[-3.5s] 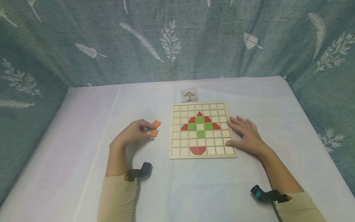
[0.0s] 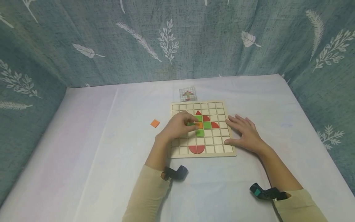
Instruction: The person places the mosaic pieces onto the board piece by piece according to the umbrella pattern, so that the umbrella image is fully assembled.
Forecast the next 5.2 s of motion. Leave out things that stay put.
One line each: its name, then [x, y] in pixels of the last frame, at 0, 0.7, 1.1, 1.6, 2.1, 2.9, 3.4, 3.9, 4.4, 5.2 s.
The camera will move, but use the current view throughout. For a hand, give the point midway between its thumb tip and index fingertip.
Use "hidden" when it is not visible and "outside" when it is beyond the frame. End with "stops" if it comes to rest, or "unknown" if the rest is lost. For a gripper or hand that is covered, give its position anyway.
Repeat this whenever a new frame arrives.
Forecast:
orange square mosaic tile: [155, 123] [155, 123] [155, 123] [155, 123] [156, 124] [159, 126] [160, 128] [162, 128] [169, 130] [189, 136]
left hand: [194, 125] [181, 124] [168, 123] [155, 123] [152, 125] [152, 127] [154, 129] [156, 129] [162, 131] [184, 137]

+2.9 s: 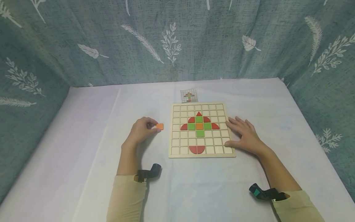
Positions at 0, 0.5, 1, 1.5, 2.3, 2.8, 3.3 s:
orange square mosaic tile: [160, 126] [161, 128] [163, 128] [170, 130] [190, 136] [199, 141] [201, 141]
left hand: [153, 127] [155, 129] [157, 129] [163, 131] [184, 137] [194, 142] [196, 142]

